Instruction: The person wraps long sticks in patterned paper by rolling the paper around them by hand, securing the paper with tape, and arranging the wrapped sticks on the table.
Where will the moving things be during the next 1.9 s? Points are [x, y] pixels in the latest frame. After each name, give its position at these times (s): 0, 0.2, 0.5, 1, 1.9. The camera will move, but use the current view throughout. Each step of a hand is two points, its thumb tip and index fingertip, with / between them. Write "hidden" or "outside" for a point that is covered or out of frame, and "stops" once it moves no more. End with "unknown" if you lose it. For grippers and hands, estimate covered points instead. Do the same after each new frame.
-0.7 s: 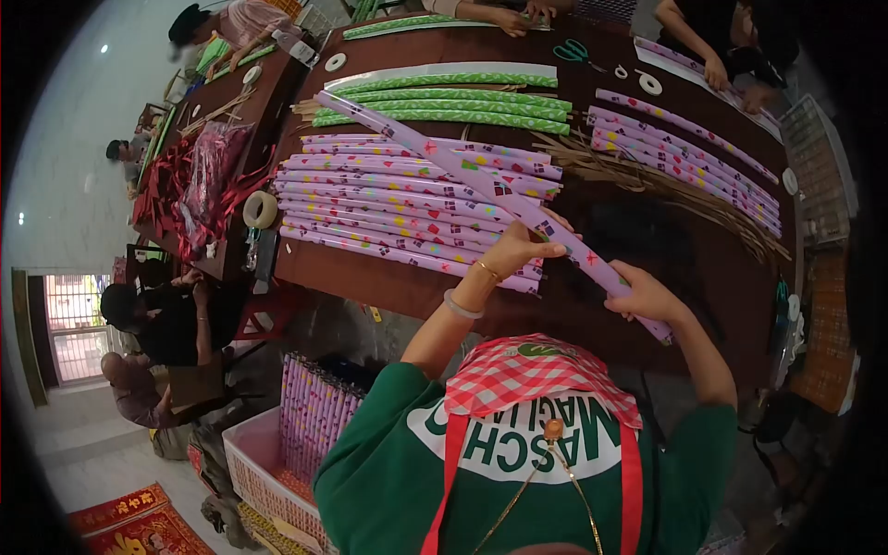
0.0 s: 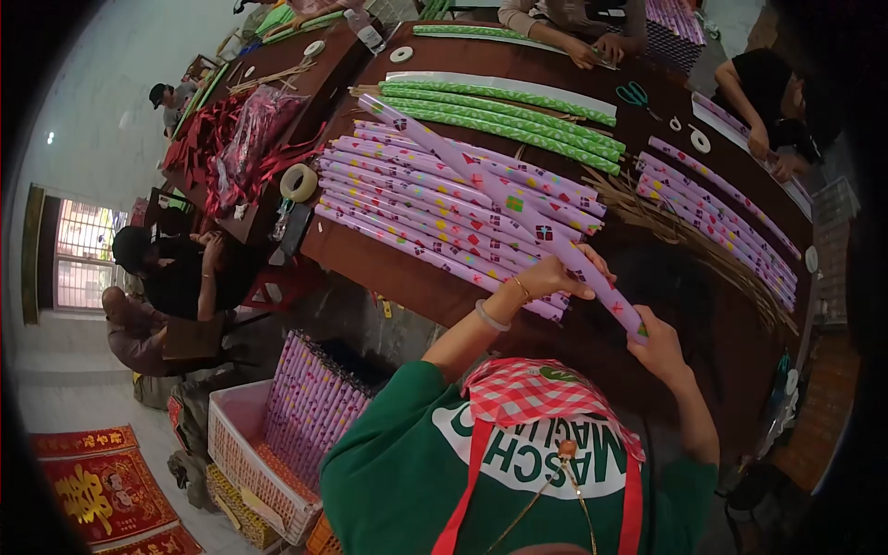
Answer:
purple patterned paper-wrapped stick: [519, 207] [518, 203] [524, 196] [509, 181] [668, 225]
left hand: [593, 300]/[599, 272] [594, 297]/[600, 271] [596, 294]/[601, 270] [596, 295]/[601, 274] [524, 269]/[538, 253]
right hand: [631, 338]/[633, 310] [631, 339]/[633, 310] [627, 342]/[630, 313] [626, 341]/[630, 316] [713, 218]/[713, 180]

